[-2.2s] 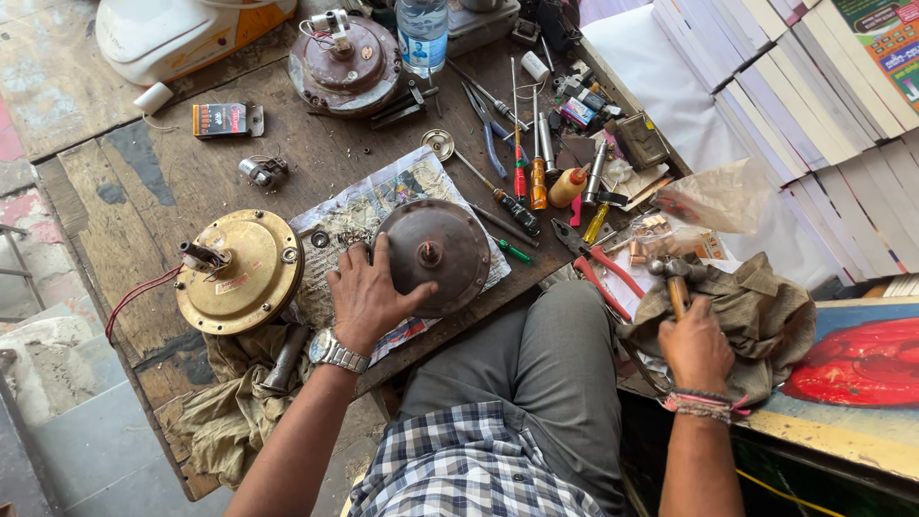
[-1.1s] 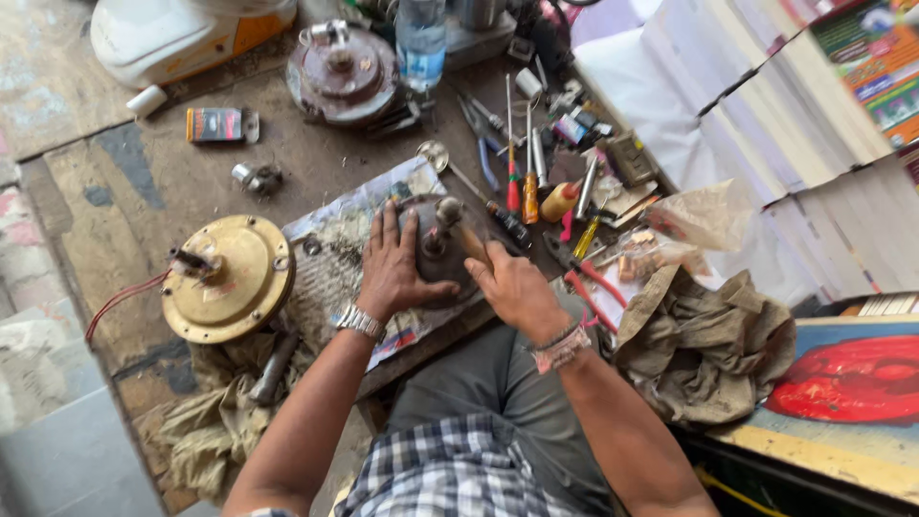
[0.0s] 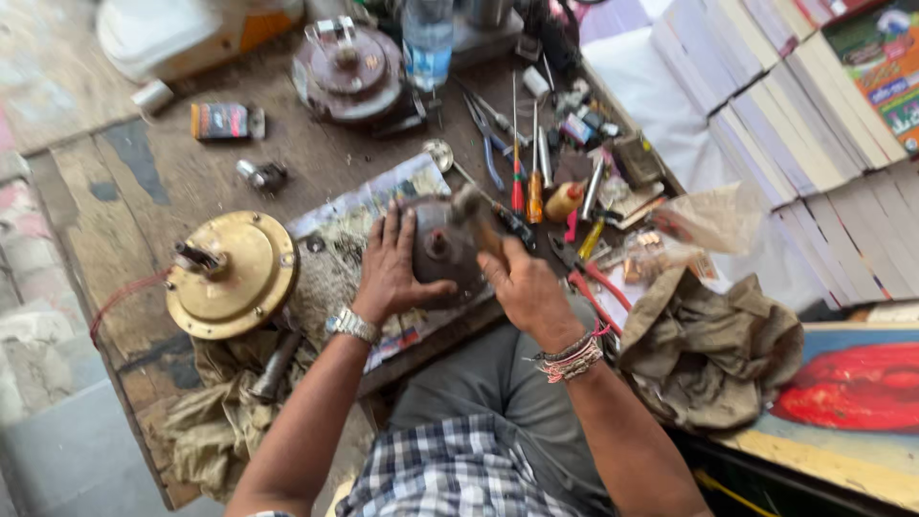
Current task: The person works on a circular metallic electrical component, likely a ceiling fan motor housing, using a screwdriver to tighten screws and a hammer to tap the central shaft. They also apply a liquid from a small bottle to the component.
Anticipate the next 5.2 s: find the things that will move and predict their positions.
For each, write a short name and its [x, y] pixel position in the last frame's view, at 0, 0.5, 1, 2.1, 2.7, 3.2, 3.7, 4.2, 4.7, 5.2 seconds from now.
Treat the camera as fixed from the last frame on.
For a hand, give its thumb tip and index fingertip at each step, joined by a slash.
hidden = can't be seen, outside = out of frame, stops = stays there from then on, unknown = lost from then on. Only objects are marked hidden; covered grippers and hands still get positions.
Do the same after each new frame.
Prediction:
wooden-handled ball-peen hammer: [485, 236] [490, 245] [490, 251] [678, 340] stops
short steel pipe: [276, 368] [276, 368] [276, 368] [276, 368] [276, 368] [276, 368] [298, 356] [321, 345] [343, 334] [386, 327]
left hand: [452, 289]/[406, 208] [450, 291]/[399, 223] [448, 290]/[403, 212] [447, 295]/[411, 216] [438, 299]/[419, 211] [444, 292]/[413, 213] [340, 350]/[291, 318] [292, 376]/[279, 360] [353, 334]/[351, 317] [400, 333]/[389, 302]
right hand: [480, 258]/[492, 246] [488, 267]/[500, 250] [484, 278]/[495, 258] [565, 282]/[556, 266] [420, 212]/[416, 244] [439, 271]/[451, 229] [511, 269]/[523, 248] [512, 265]/[516, 252] [511, 264]/[513, 253] [519, 257]/[520, 247]

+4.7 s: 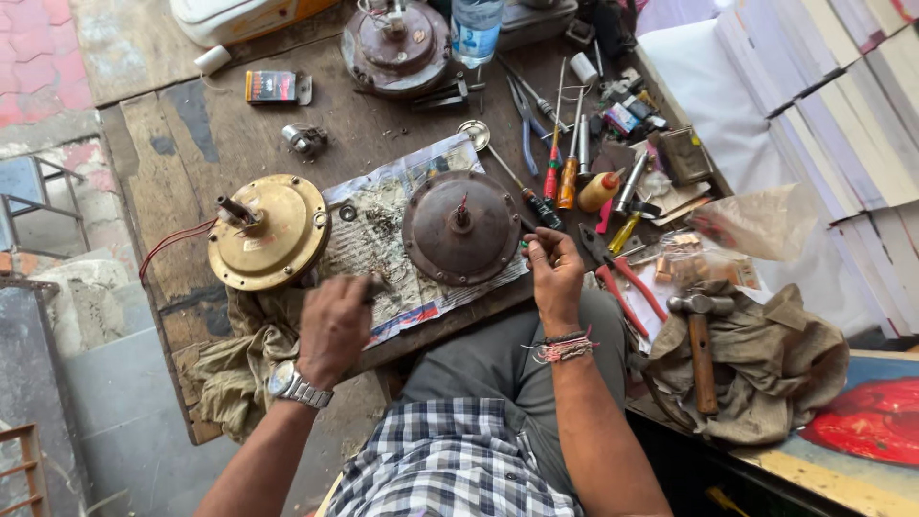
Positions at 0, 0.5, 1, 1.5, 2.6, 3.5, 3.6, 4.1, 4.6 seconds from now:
orange-handled screwdriver: [569, 175] [569, 175] [569, 175] [566, 167] [612, 209] [568, 226] [568, 225] [556, 234] [531, 224]
short steel pipe: [359, 292] [398, 290] hidden hidden hidden hidden hidden hidden hidden
left hand: [369, 296]/[369, 279] [415, 299]/[406, 268] [484, 208]/[460, 163] stops
right hand: [532, 242]/[535, 231] [540, 235]/[543, 226] [565, 224]/[575, 213] [537, 197]/[561, 186] [586, 201]/[646, 157] [540, 228]/[595, 184] [540, 228]/[596, 184] [518, 235]/[581, 199] [529, 231]/[525, 188]

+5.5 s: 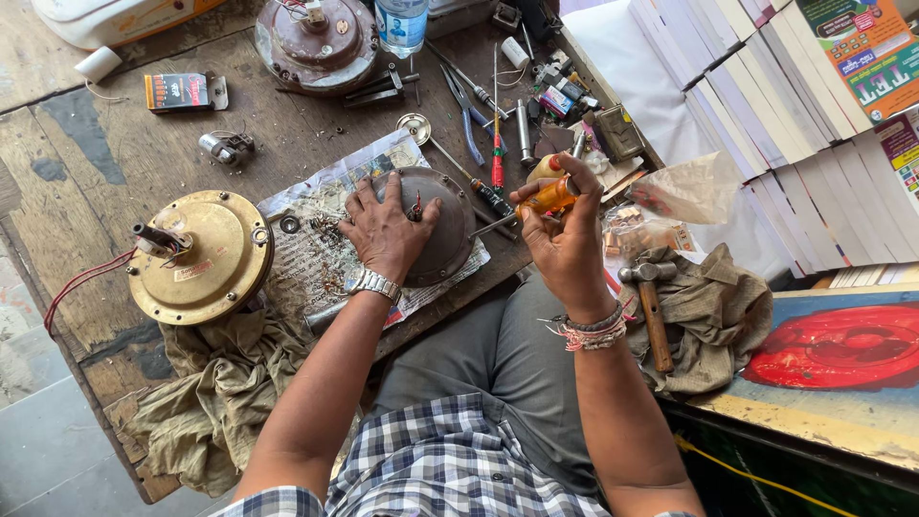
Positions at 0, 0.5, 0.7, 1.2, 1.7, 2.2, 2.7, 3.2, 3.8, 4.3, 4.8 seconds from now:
orange-handled screwdriver: [543, 201] [539, 200] [533, 198] [519, 220] [500, 215] [506, 209] [508, 221] [507, 221] [517, 200] [519, 208] [505, 215]
left hand: [437, 206]/[393, 175] [438, 208]/[394, 177] [437, 208]/[394, 178] [437, 210]/[395, 176] [433, 206]/[396, 171] [434, 210]/[394, 175] [426, 224]/[420, 212] [435, 230]/[419, 208] [431, 225]/[423, 209] [425, 225]/[425, 200] [427, 219]/[430, 213]
right hand: [525, 209]/[558, 157] [517, 211]/[549, 154] [512, 210]/[542, 153] [552, 186]/[535, 193] [517, 173]/[507, 199] [524, 163]/[512, 188] [528, 171]/[512, 179] [522, 177]/[506, 182] [506, 216]/[526, 154] [512, 220]/[527, 173] [483, 233]/[499, 181]

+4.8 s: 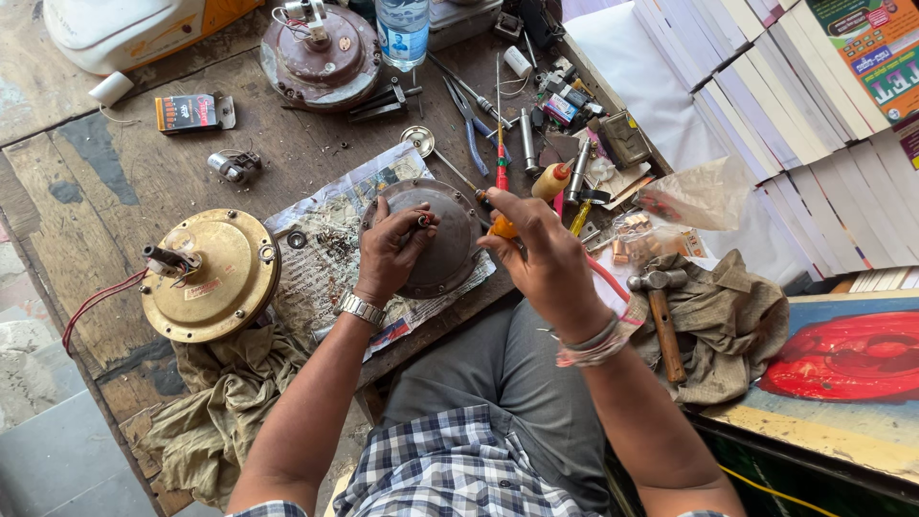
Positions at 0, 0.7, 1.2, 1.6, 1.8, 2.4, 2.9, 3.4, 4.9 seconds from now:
orange-handled screwdriver: [504, 225] [521, 226] [521, 232] [524, 236] [557, 223] [556, 224] [537, 219] [542, 214] [538, 212]
left hand: [431, 229]/[434, 222] [438, 226]/[423, 221] [436, 235]/[436, 222] [439, 235]/[436, 227] [423, 220]/[418, 217] [428, 224]/[424, 205] [426, 225]/[426, 207] [428, 226]/[426, 207] [428, 222]/[386, 191]
right hand: [482, 243]/[496, 192] [501, 231]/[521, 191] [507, 236]/[525, 197] [505, 243]/[527, 201] [531, 225]/[582, 181] [529, 231]/[587, 184] [511, 225]/[557, 180] [515, 217]/[562, 171] [509, 215]/[559, 170]

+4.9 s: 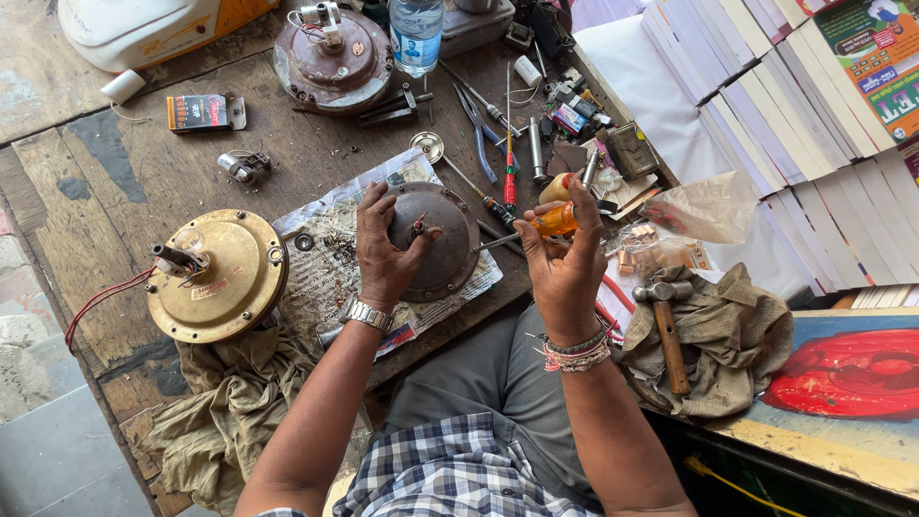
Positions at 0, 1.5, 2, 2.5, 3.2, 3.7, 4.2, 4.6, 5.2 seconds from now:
orange-handled screwdriver: [550, 223] [516, 238] [508, 232] [561, 211] [547, 216] [541, 211] [511, 224] stops
left hand: [438, 230]/[397, 198] [439, 244]/[423, 235] [432, 242]/[432, 227] [426, 236]/[419, 214] [434, 238]/[422, 232] [433, 239]/[422, 232] [432, 241]/[423, 232] stops
right hand: [520, 225]/[572, 182] [524, 211]/[519, 237] [513, 204]/[511, 188] [536, 219]/[591, 165] [524, 222]/[561, 175] [517, 218]/[557, 172] [519, 207]/[517, 192] [523, 194]/[523, 218] [524, 194]/[520, 227]

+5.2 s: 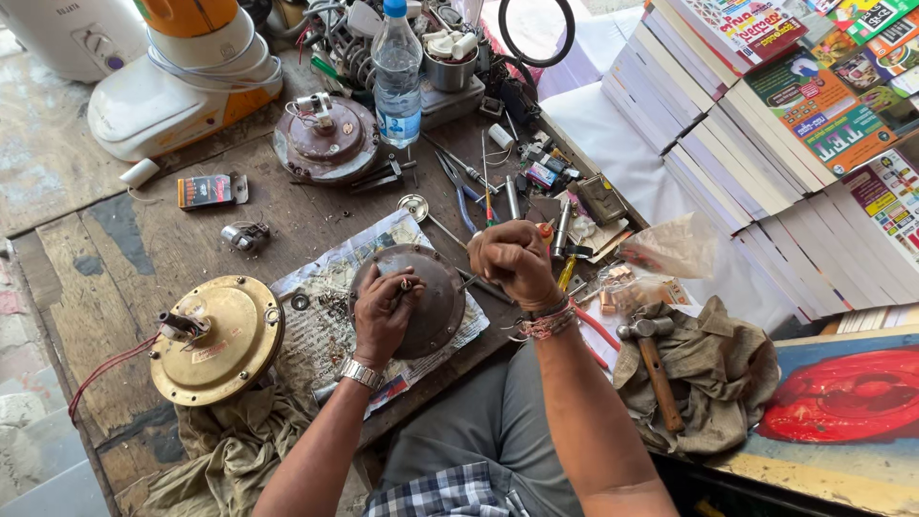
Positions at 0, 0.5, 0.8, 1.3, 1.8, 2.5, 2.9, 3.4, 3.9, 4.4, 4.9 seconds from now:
orange-handled screwdriver: [482, 273] [485, 260] [499, 263] [487, 267] [483, 267] [486, 233] [523, 257] [519, 258] [492, 257] [485, 256] [480, 257]
left hand: [420, 289]/[418, 282] [422, 290]/[423, 282] [423, 291]/[423, 284] [423, 289]/[423, 283] [423, 290]/[422, 283] [419, 281]/[419, 276] [414, 278]/[409, 261] [417, 282]/[416, 268] stops
right hand: [496, 242]/[496, 271] [478, 274]/[471, 231] [472, 262]/[487, 219] [492, 237]/[481, 243] [483, 232]/[474, 230] [466, 238]/[486, 189] [500, 260]/[545, 209] [497, 256]/[527, 217] [476, 268]/[500, 216] [467, 268]/[492, 219] [497, 232]/[492, 229]

